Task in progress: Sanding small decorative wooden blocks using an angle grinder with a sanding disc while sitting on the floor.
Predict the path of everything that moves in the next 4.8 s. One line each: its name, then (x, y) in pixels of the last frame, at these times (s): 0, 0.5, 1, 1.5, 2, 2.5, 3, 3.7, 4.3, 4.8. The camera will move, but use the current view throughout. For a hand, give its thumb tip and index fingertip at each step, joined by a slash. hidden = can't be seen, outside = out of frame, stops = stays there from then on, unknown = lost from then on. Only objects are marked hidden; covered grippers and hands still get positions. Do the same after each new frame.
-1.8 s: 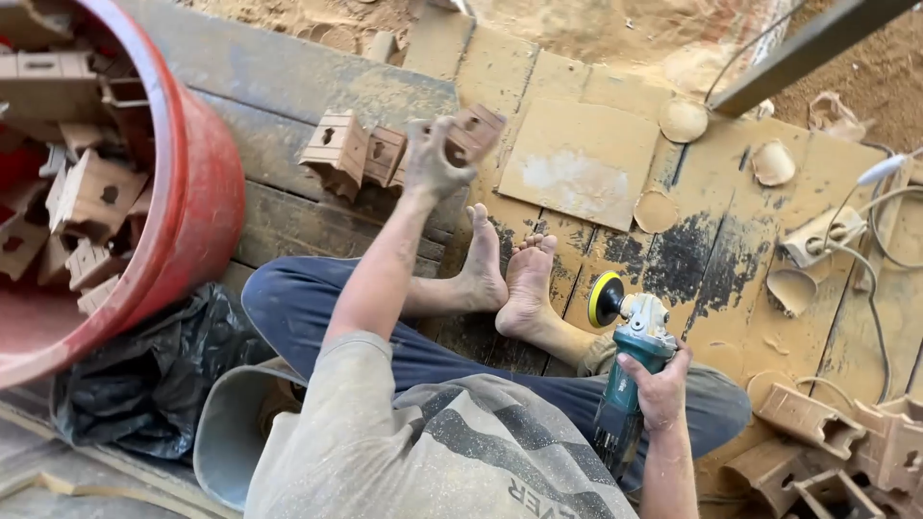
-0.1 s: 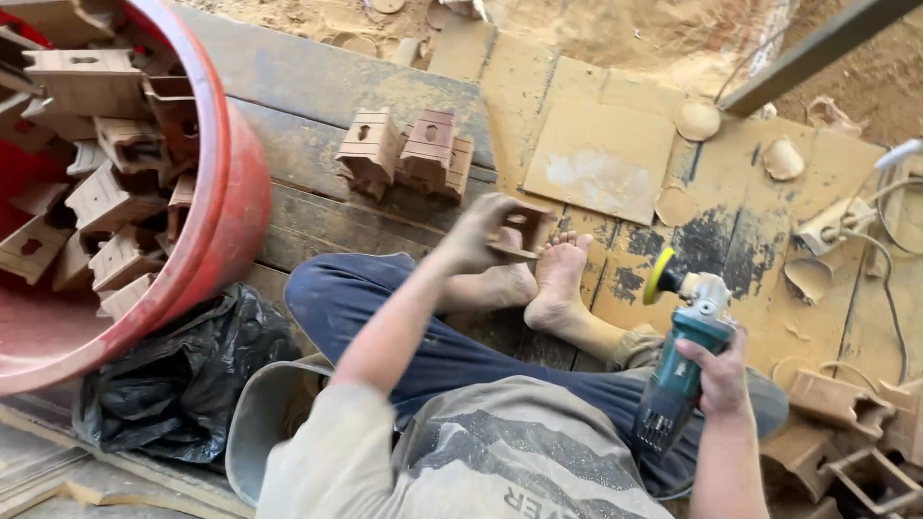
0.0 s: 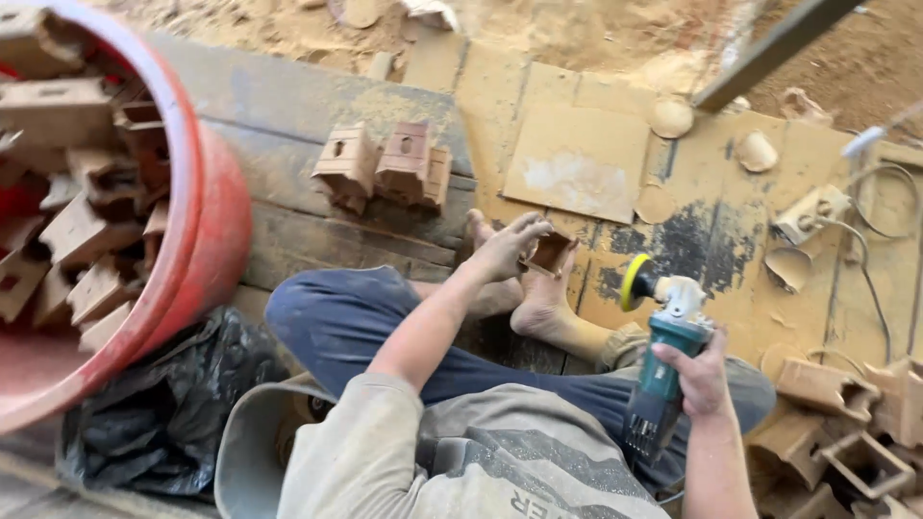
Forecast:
teal angle grinder with yellow sanding disc: (672, 340) (650, 331) (617, 316) (606, 305) (602, 306) (619, 306) (607, 307) (617, 310) (624, 316) (588, 305)
left hand: (529, 251)/(549, 226) (539, 243)/(553, 221) (565, 223)/(564, 233) (573, 226)/(565, 237) (578, 227)/(570, 238) (575, 227)/(567, 239) (580, 231)/(571, 241) (579, 231)/(573, 239) (574, 217)/(568, 224) (574, 218)/(567, 225)
right hand: (627, 343)/(678, 319) (614, 340)/(665, 309) (592, 330)/(635, 294) (587, 320)/(625, 285) (584, 322)/(622, 289) (596, 319)/(637, 291) (590, 322)/(630, 292) (595, 322)/(639, 294) (600, 329)/(647, 300) (568, 320)/(604, 282)

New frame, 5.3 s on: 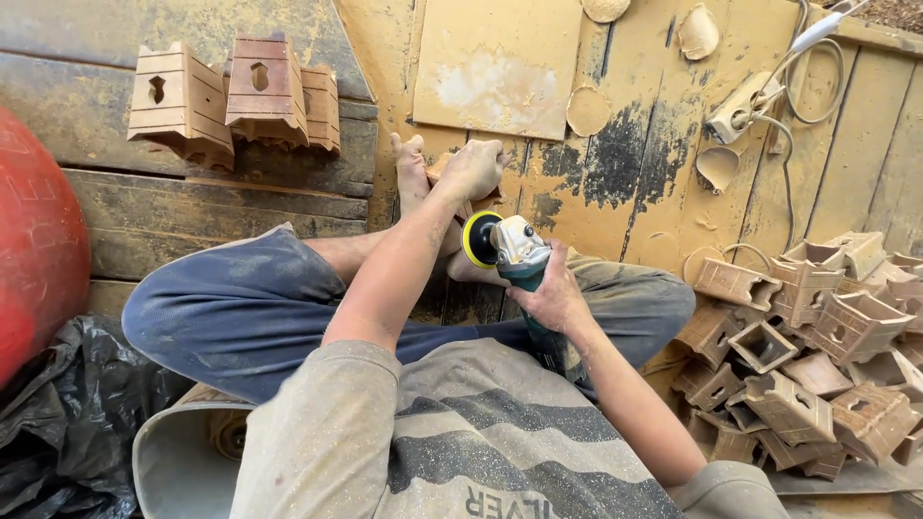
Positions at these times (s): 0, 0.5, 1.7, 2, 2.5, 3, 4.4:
teal angle grinder with yellow sanding disc: (525, 267) (526, 266) (530, 266) (530, 266) (529, 267) (572, 284) (538, 257)
left hand: (506, 157)/(499, 167) (506, 156)/(498, 166) (504, 156)/(496, 164) (506, 157)/(496, 166) (504, 159)/(496, 166) (466, 160)/(473, 145) (490, 166)/(488, 174)
right hand: (507, 289)/(544, 243) (507, 289)/(544, 245) (511, 286)/(550, 247) (511, 286)/(549, 247) (510, 284)/(548, 246) (549, 295)/(592, 262) (520, 272)/(557, 229)

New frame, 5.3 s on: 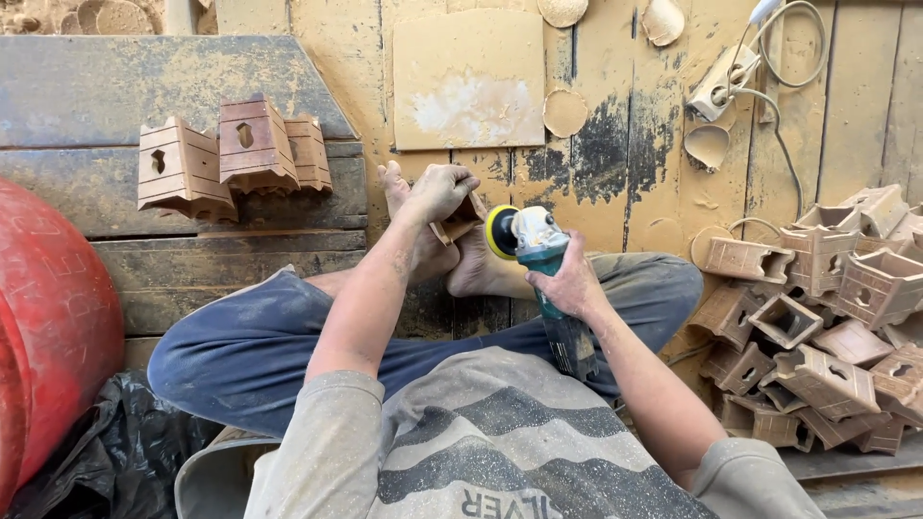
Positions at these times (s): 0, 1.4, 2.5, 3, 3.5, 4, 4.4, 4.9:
teal angle grinder with yellow sanding disc: (544, 258) (533, 262) (519, 273) (534, 274) (520, 271) (517, 276) (526, 273) (516, 273)
right hand: (524, 272)/(559, 231) (516, 276)/(550, 233) (504, 298)/(533, 247) (518, 295)/(550, 249) (506, 297)/(536, 247) stops

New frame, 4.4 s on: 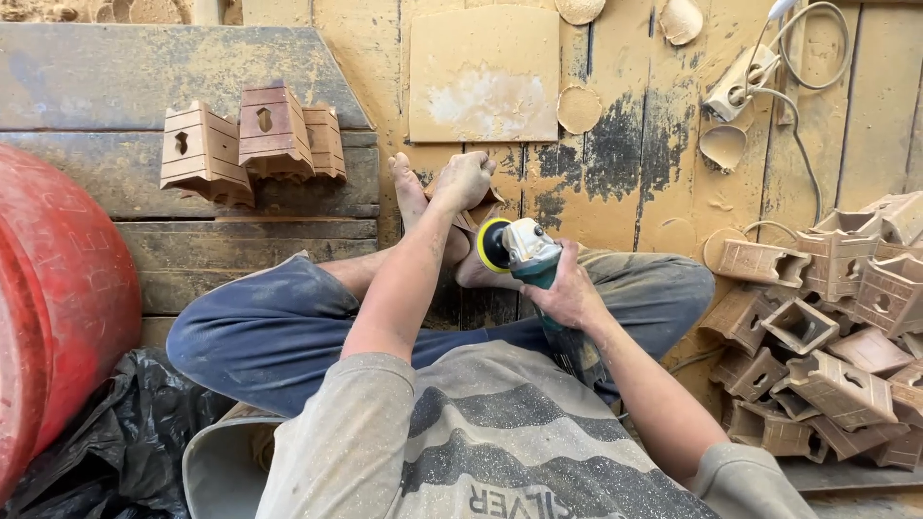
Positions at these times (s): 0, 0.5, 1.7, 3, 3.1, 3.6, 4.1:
teal angle grinder with yellow sanding disc: (537, 268) (526, 268) (576, 280) (557, 261) (561, 261) (542, 252) (537, 254)
hollow brown carved wooden block: (470, 202) (468, 198) (472, 181) (461, 202) (462, 207) stops
left hand: (492, 164)/(490, 175) (492, 166)/(490, 176) (460, 171)/(480, 142) (483, 175)/(486, 174) (484, 177)/(486, 180) stops
right hand: (520, 288)/(553, 245) (513, 288)/(546, 242) (556, 296)/(596, 257) (539, 279)/(575, 237) (541, 277)/(576, 237) (524, 268)/(559, 224) (520, 269)/(555, 225)

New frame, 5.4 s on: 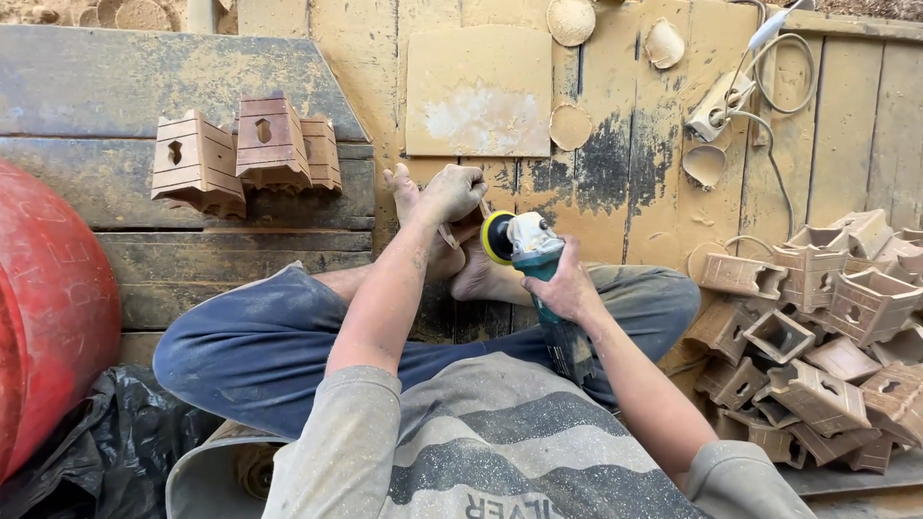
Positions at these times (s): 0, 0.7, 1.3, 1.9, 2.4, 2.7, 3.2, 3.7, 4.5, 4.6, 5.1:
teal angle grinder with yellow sanding disc: (538, 262) (546, 266) (544, 265) (542, 264) (542, 262) (539, 260) (542, 262) (540, 263) (526, 273) (522, 277) (539, 278)
right hand: (520, 282)/(555, 240) (528, 280)/(563, 243) (527, 279)/(561, 240) (527, 279)/(561, 241) (524, 279)/(559, 242) (521, 279)/(554, 242) (523, 279)/(557, 241) (525, 276)/(559, 238) (509, 291)/(540, 244) (506, 295)/(537, 247) (517, 296)/(550, 253)

